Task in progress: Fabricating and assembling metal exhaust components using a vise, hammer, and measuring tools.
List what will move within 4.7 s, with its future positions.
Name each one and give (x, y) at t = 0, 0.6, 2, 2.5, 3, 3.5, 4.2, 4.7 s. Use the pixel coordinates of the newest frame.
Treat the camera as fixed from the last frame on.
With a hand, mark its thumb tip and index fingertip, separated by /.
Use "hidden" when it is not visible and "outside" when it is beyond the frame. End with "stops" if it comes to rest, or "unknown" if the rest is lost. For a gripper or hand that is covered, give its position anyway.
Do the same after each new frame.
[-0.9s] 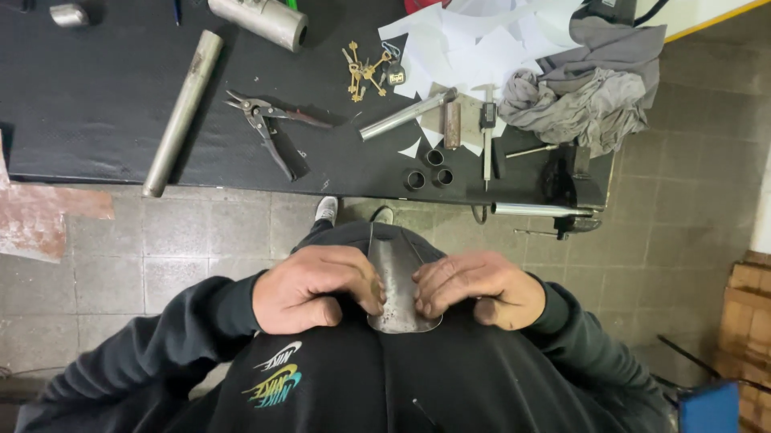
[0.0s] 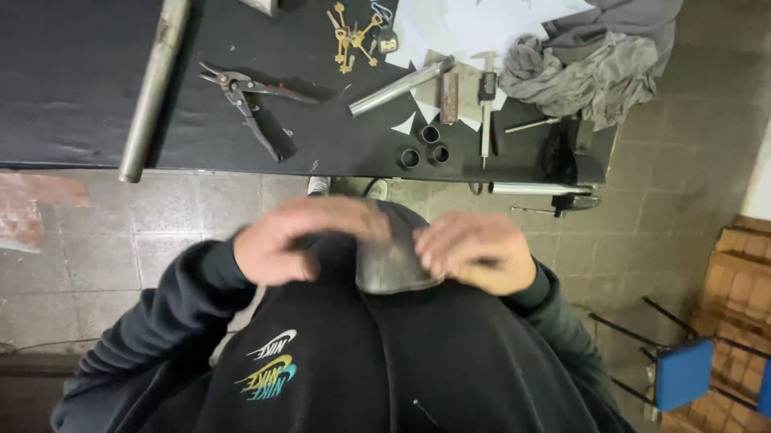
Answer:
curved sheet metal piece: (393, 255) (378, 137) (348, 186) (346, 186) (344, 183) (342, 197) stops
left hand: (318, 269)/(370, 239) (360, 156)/(371, 137) (340, 210)/(344, 204) (341, 210)/(342, 205) (342, 210)/(330, 205) (338, 192)/(339, 189) (341, 198)/(331, 192) (340, 196)/(331, 190)
right hand: (453, 282)/(442, 276) (399, 161)/(394, 131) (354, 204)/(351, 197) (350, 205)/(351, 200) (348, 208)/(357, 201) (350, 207)/(358, 197) (349, 196)/(352, 193) (352, 190)/(354, 192)

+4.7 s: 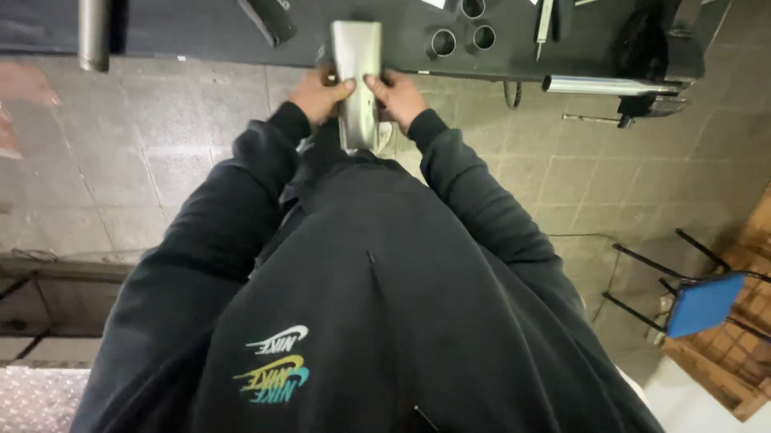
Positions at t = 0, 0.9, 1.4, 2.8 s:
curved sheet metal piece: (358, 84) (365, 68) (370, 81) (366, 93)
left hand: (353, 87)/(343, 82) (359, 100)/(350, 98) (362, 101)/(344, 96) (354, 74)/(361, 63)
right hand: (368, 78)/(371, 83) (371, 97)/(368, 95) (374, 103)/(379, 100) (394, 79)/(392, 72)

